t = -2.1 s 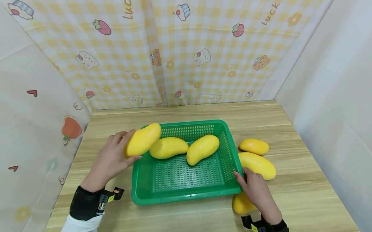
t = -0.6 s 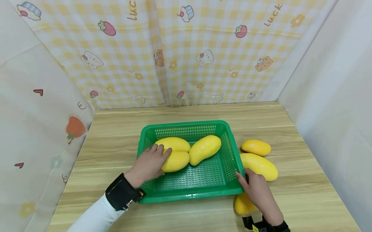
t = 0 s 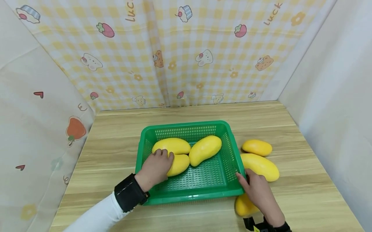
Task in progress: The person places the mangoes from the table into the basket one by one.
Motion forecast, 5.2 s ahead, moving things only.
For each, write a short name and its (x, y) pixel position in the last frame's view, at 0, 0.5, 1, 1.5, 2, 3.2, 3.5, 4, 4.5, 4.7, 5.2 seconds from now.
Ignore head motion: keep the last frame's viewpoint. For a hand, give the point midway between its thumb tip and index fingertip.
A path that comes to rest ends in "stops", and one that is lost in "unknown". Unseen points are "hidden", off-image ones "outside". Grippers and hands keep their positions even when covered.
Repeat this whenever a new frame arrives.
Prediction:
left hand: (166, 167) (169, 170) (169, 172) (168, 170) (168, 168) (146, 160) (135, 161) (138, 164) (141, 168) stops
right hand: (237, 177) (238, 177) (238, 177) (237, 176) (237, 176) (237, 178) (238, 177) (238, 178) (238, 177) (239, 177) (261, 154)

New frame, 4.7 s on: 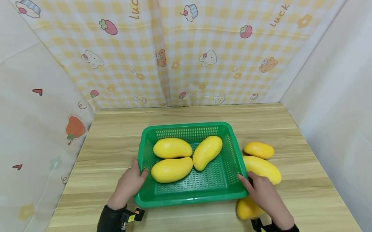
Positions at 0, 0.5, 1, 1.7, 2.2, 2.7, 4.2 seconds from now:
small orange-yellow mango: (259, 150) (259, 150) (259, 150) (256, 148) (256, 147) (250, 134) (210, 166)
right hand: (241, 180) (265, 157) (263, 147) (257, 149) (256, 148) (250, 136) (212, 167)

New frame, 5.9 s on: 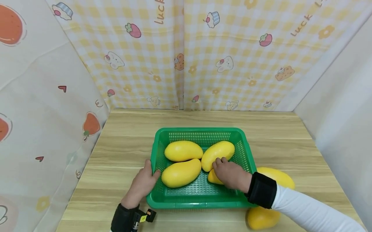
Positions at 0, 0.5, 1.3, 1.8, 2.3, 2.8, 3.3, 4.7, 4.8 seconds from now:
plump orange-yellow mango: (263, 217) (263, 217) (263, 217) (263, 217) (263, 217) (261, 215) (260, 214) (266, 183) (263, 183)
right hand: (219, 176) (222, 179) (243, 171) (258, 192) (261, 209) (257, 212) (258, 213) (267, 189) (263, 188)

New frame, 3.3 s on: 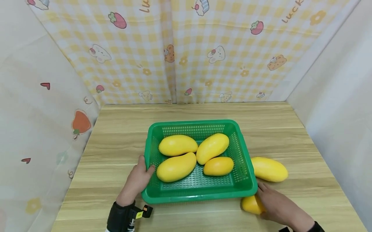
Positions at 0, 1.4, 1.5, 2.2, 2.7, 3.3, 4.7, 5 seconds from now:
plump orange-yellow mango: (256, 204) (260, 173) (257, 173) (234, 177) (224, 174) (221, 178) stops
right hand: (254, 203) (261, 179) (257, 178) (233, 181) (221, 177) (220, 180) (219, 183) (221, 179)

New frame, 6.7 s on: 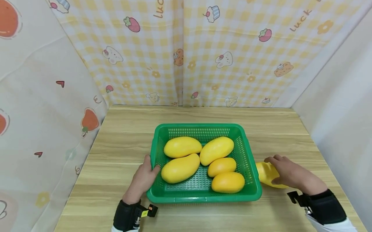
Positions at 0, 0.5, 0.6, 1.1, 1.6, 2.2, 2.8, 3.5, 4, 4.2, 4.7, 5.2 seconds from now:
long yellow mango: (272, 175) (272, 175) (272, 174) (272, 175) (275, 169) (273, 155) (247, 155) (220, 167) (198, 182) (194, 185) (184, 185) (186, 186)
right hand: (267, 175) (268, 176) (268, 175) (265, 176) (274, 170) (275, 155) (247, 153) (218, 162) (197, 177) (192, 181) (184, 183) (184, 183)

